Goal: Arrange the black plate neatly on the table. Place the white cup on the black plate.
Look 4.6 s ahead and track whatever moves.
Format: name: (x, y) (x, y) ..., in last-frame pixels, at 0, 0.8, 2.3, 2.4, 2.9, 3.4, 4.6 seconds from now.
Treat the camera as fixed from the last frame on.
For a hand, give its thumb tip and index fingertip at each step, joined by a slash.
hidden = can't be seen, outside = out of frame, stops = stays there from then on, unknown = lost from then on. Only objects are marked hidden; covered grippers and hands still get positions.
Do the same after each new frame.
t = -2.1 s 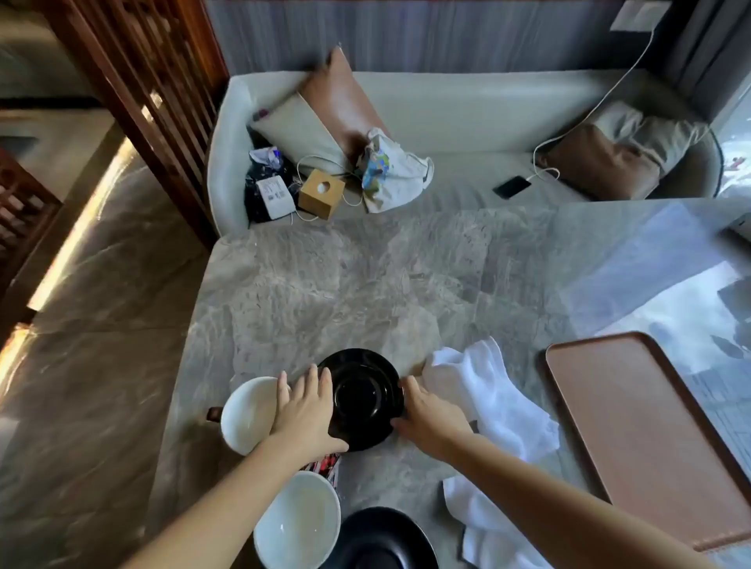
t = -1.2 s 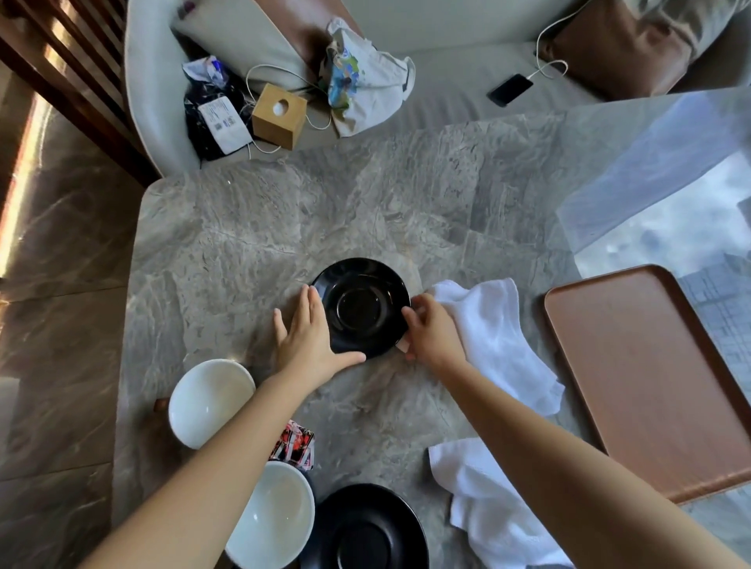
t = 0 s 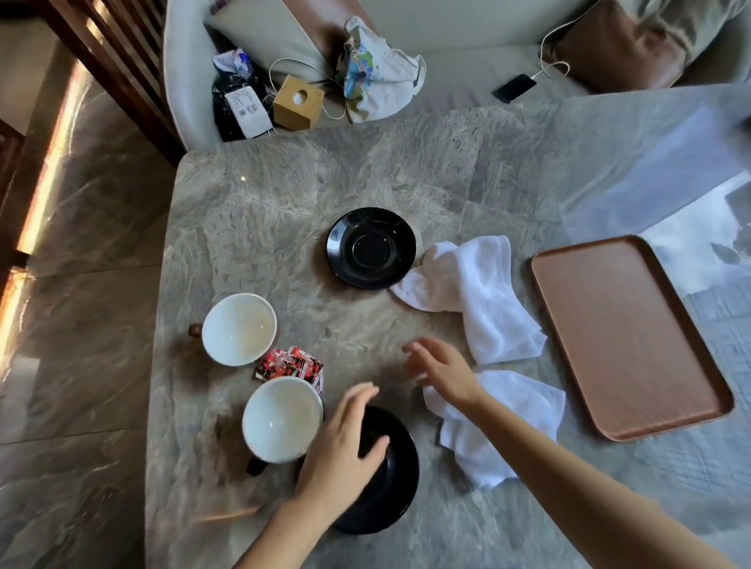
black saucer: (368, 469) (365, 469) (415, 480) (414, 480) (404, 487) (400, 488) (398, 489)
left hand: (388, 436)/(381, 385) (322, 498)/(317, 473) (373, 492)/(357, 516) (369, 490)/(353, 515) (358, 491)/(348, 513) (353, 492)/(341, 513) (266, 463)/(270, 458)
right hand: (411, 345)/(403, 356) (417, 455)/(423, 455) (465, 454)/(469, 457) (462, 455)/(464, 453) (457, 466)/(458, 464) (453, 470)/(455, 468) (324, 398)/(307, 372)

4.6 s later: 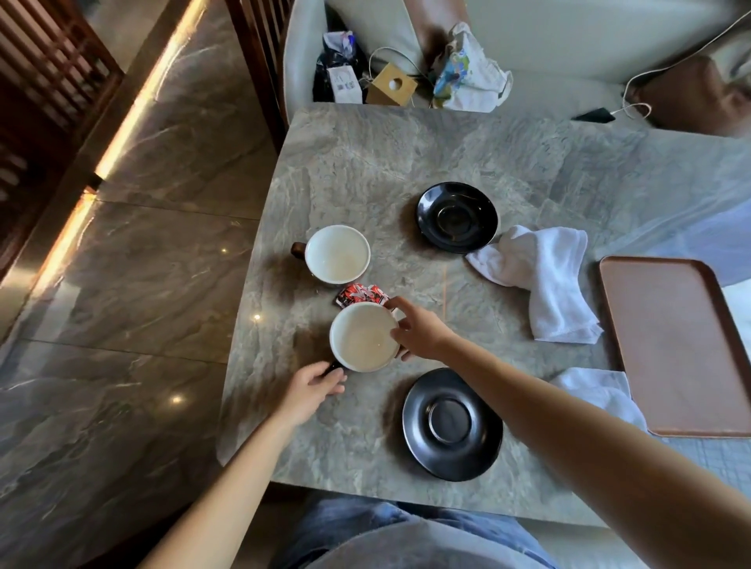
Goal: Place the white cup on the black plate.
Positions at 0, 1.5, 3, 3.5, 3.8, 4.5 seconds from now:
white-lined cup with black handle: (365, 337) (454, 420) (460, 427) stops
white-lined cup with brown handle: (337, 255) (337, 255) (337, 255) (337, 258) (363, 243) (461, 214)
left hand: (340, 371)/(340, 370) (414, 427)/(406, 426) (287, 239)/(292, 247) (300, 245)/(300, 249) (321, 227)/(319, 230) (424, 201)/(419, 206)
right hand: (398, 330)/(385, 306) (482, 439)/(471, 400) (355, 262)/(364, 252) (356, 268)/(361, 252) (386, 255)/(386, 234) (483, 222)/(481, 211)

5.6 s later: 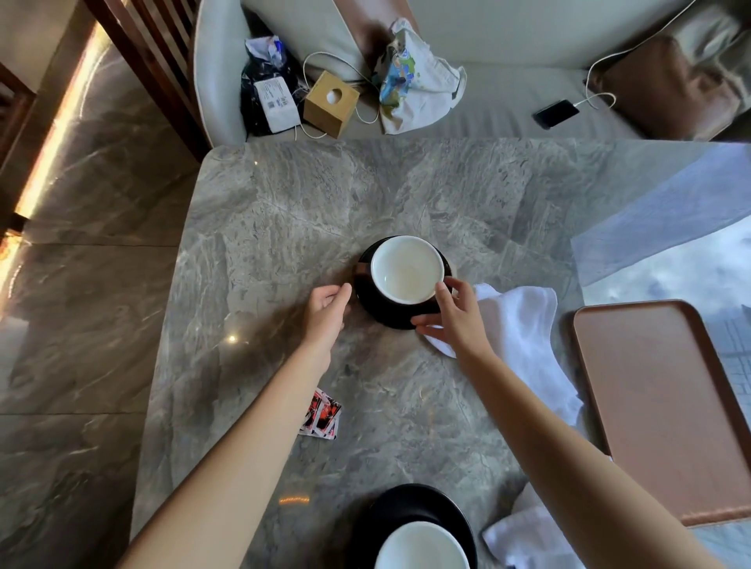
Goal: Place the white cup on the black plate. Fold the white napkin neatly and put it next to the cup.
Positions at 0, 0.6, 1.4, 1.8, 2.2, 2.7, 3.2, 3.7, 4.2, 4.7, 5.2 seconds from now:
white cloth napkin: (522, 338) (522, 338) (522, 338) (511, 339) (506, 359) (425, 370) (231, 385) (127, 323) (219, 405) (283, 473) (290, 435)
left hand: (346, 285)/(342, 287) (345, 392)/(352, 389) (526, 431)/(520, 403) (517, 403)/(522, 401) (477, 387)/(488, 386) (301, 371)/(309, 364) (40, 376)/(41, 374) outside (65, 439)/(67, 438) (185, 542)/(184, 529) (172, 444)/(168, 431)
right hand: (436, 283)/(438, 280) (433, 403)/(428, 395) (559, 427)/(545, 396) (538, 404)/(535, 387) (566, 359)/(571, 359) (505, 320)/(499, 336) (284, 336)/(285, 356) (182, 222)/(179, 241) (305, 405)/(307, 401) (377, 474)/(368, 476) (365, 364)/(351, 357)

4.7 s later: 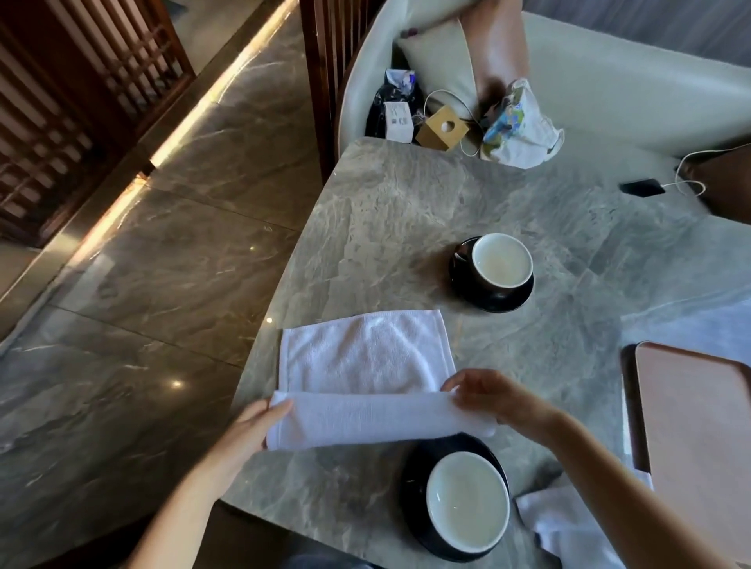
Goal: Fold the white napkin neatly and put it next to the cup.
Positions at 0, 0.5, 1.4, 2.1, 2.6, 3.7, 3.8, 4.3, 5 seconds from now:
white cloth napkin: (370, 381) (373, 362) (375, 359) (368, 361) (364, 361) (368, 368) (370, 375) (370, 377) (381, 379)
left hand: (294, 399)/(286, 397) (291, 334)/(291, 323) (297, 343)/(289, 337) (287, 342)/(286, 341) (270, 344)/(265, 338) (360, 399)/(342, 364) (364, 414)/(349, 377) (344, 443)/(314, 393) (422, 321)/(412, 309)
right hand: (451, 401)/(445, 398) (451, 322)/(442, 312) (447, 308)/(445, 298) (429, 297)/(437, 299) (424, 302)/(433, 302) (387, 390)/(375, 351) (398, 395)/(379, 362) (437, 391)/(430, 344) (459, 382)/(472, 383)

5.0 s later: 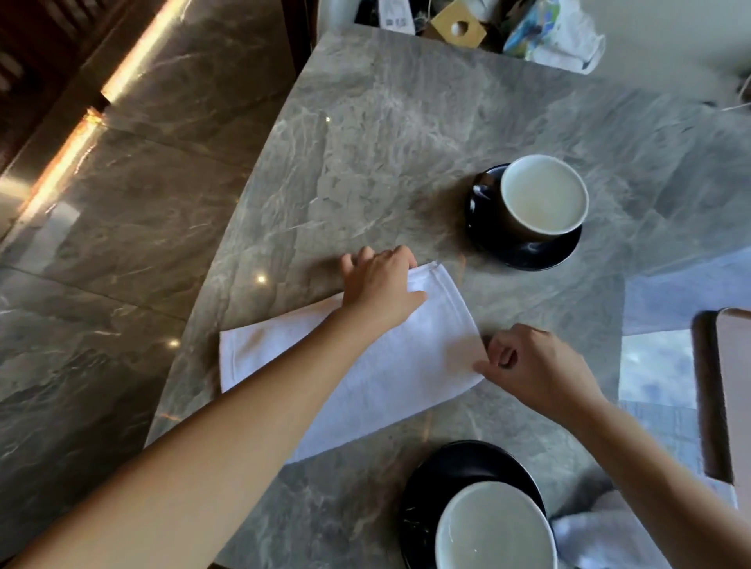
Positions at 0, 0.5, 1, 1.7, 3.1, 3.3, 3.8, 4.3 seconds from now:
white cloth napkin: (370, 361) (371, 287) (344, 279) (339, 279) (345, 338) (345, 336) (338, 329) (338, 329)
left hand: (426, 284)/(413, 267) (367, 185)/(338, 216) (286, 335)/(295, 320) (289, 385)/(289, 353) (287, 294)/(296, 312) (287, 291)/(287, 315) (292, 321)/(287, 286) (339, 356)/(308, 294)
right hand: (476, 366)/(496, 369) (485, 245)/(507, 241) (345, 379)/(345, 362) (352, 375)/(356, 377) (402, 281)/(396, 272) (395, 276)/(390, 267) (382, 293)/(370, 269) (353, 334)/(357, 285)

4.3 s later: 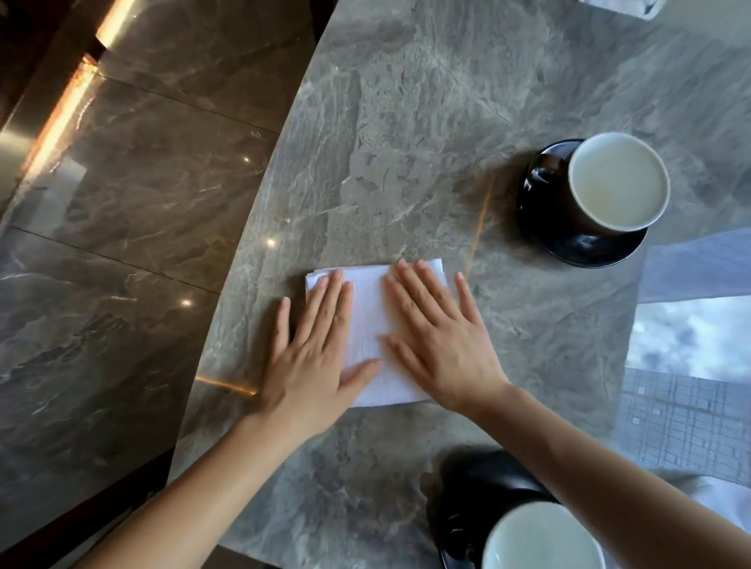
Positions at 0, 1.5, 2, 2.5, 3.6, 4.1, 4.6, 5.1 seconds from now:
white cloth napkin: (378, 333) (382, 322) (392, 333) (383, 331) (379, 319) (376, 319) (386, 309) (386, 309)
left hand: (376, 357)/(341, 288) (329, 372)/(342, 340) (344, 363)/(336, 395) (340, 356)/(326, 392) (396, 384)/(400, 332) (382, 382)/(380, 323) (387, 384)/(375, 329) (388, 388)/(373, 343)
right hand: (391, 335)/(394, 279) (468, 329)/(447, 309) (478, 288)/(469, 277) (453, 277)/(455, 256) (428, 268)/(415, 248) (433, 268)/(422, 240) (302, 324)/(303, 259) (332, 338)/(320, 270)

